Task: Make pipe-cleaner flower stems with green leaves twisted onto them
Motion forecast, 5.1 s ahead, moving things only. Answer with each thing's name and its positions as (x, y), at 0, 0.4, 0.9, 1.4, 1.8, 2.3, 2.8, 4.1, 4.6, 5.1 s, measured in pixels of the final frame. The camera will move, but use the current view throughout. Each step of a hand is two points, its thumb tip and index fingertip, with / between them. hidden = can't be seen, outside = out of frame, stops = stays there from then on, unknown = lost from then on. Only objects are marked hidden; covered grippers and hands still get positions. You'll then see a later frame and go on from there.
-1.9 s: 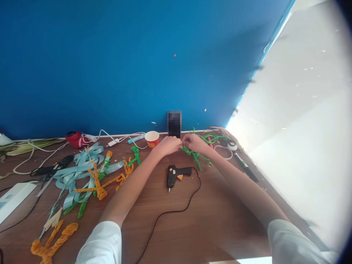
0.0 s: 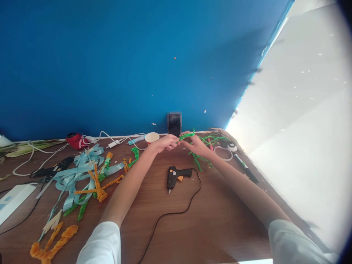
twisted green pipe-cleaner stem: (183, 137) (184, 141) (187, 137) (184, 132) (164, 117) (164, 120) (181, 141) (178, 152) (176, 150) (175, 151)
black hot glue gun with orange trigger: (175, 175) (175, 175) (175, 175) (175, 175) (175, 175) (177, 163) (202, 146) (199, 153) (197, 154) (194, 154)
left hand: (181, 139)/(179, 145) (180, 146)/(176, 147) (186, 136)/(188, 145) (183, 134)/(179, 142) (163, 118)/(167, 127) (162, 120)/(165, 127) (180, 141)/(179, 147) (176, 153)/(177, 158) (178, 156)/(177, 154) (175, 155)/(175, 160)
right hand: (182, 141)/(179, 140) (183, 146)/(183, 144) (186, 139)/(188, 140) (185, 138)/(183, 139) (183, 181)/(179, 173) (185, 171)/(179, 167) (206, 155)/(201, 154) (193, 160)/(192, 160) (192, 161)/(192, 161) (192, 160)/(193, 148)

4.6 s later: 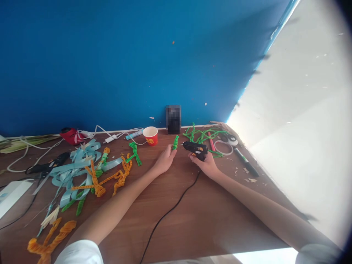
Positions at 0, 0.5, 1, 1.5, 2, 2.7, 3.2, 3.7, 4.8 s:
black hot glue gun with orange trigger: (197, 149) (194, 149) stops
left hand: (176, 150)/(176, 148) (174, 150)/(174, 155) (173, 153)/(174, 156) stops
right hand: (191, 156)/(191, 156) (191, 155)/(192, 143) (189, 156)/(190, 144) stops

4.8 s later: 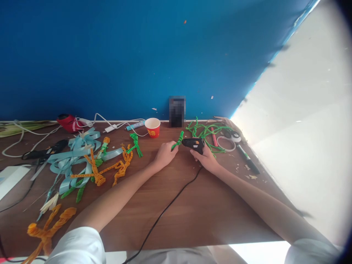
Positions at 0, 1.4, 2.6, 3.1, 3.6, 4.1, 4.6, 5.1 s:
twisted green pipe-cleaner stem: (179, 142) (179, 141) (179, 142) (175, 138) (176, 139) (180, 138) (165, 125) (165, 125)
black hot glue gun with orange trigger: (195, 144) (196, 144) (197, 143) (196, 146) (196, 143) (197, 142) (187, 151) (185, 157)
left hand: (177, 147)/(178, 150) (177, 146)/(178, 150) (178, 145)/(178, 150) (174, 141)/(175, 145) (176, 142)/(176, 147) (178, 143)/(178, 148) (164, 130)/(167, 134) (164, 130)/(166, 134)
right hand: (192, 150)/(193, 140) (192, 149)/(194, 146) (192, 149)/(194, 146) (193, 151)/(195, 140) (195, 148)/(203, 134) (196, 146)/(201, 136) (192, 157)/(195, 141) (188, 161)/(190, 149)

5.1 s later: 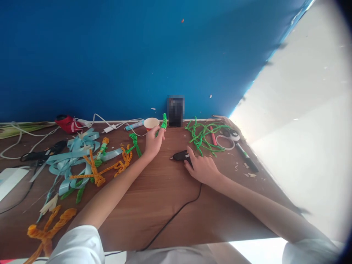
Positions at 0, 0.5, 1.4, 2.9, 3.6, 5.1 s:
twisted green pipe-cleaner stem: (164, 125) (169, 132) (169, 132) (170, 133) stops
left hand: (163, 129)/(166, 134) (168, 135)/(169, 141) (168, 136)/(169, 141) (170, 137)/(170, 141) stops
right hand: (188, 161)/(189, 148) (173, 179)/(174, 179) (176, 169)/(176, 172) (180, 176)/(176, 175) (173, 176)/(174, 179) (185, 157)/(178, 155)

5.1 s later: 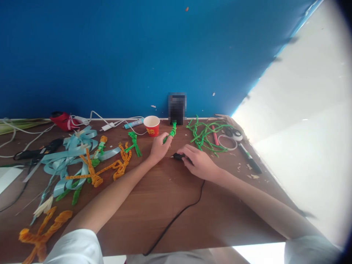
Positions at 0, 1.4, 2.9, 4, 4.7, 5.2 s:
twisted green pipe-cleaner stem: (172, 133) (177, 135) (176, 141) (173, 139) (178, 109) (184, 117)
left hand: (172, 137)/(173, 141) (176, 143)/(176, 143) (175, 141)/(172, 149) (175, 128)/(174, 133) (178, 90)/(173, 103) (185, 104)/(182, 108)
right hand: (186, 158)/(179, 155) (185, 139)/(180, 138) (182, 140)/(179, 139) (181, 138)/(177, 138) (200, 109)/(198, 115) (186, 110)/(186, 113)

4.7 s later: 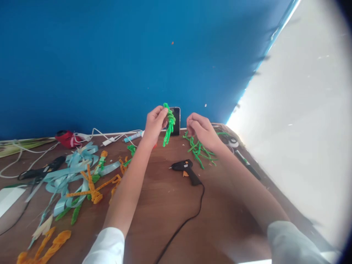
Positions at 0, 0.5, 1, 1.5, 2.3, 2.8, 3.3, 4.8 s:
twisted green pipe-cleaner stem: (171, 123) (177, 129) (177, 129) (179, 128) (178, 129) (181, 126) (184, 126) (176, 121)
left hand: (170, 108)/(166, 118) (177, 118)/(175, 121) (176, 118)/(176, 120) (177, 118)/(179, 118) (178, 123)/(177, 124) (180, 120)/(179, 118) (179, 119)/(179, 117) (176, 114)/(173, 114)
right hand: (191, 122)/(189, 128) (179, 123)/(179, 126) (177, 121)/(174, 125) (180, 117)/(177, 120) (177, 120)/(179, 120) (181, 115)/(183, 116) (183, 112)/(184, 116) (180, 114)/(181, 115)

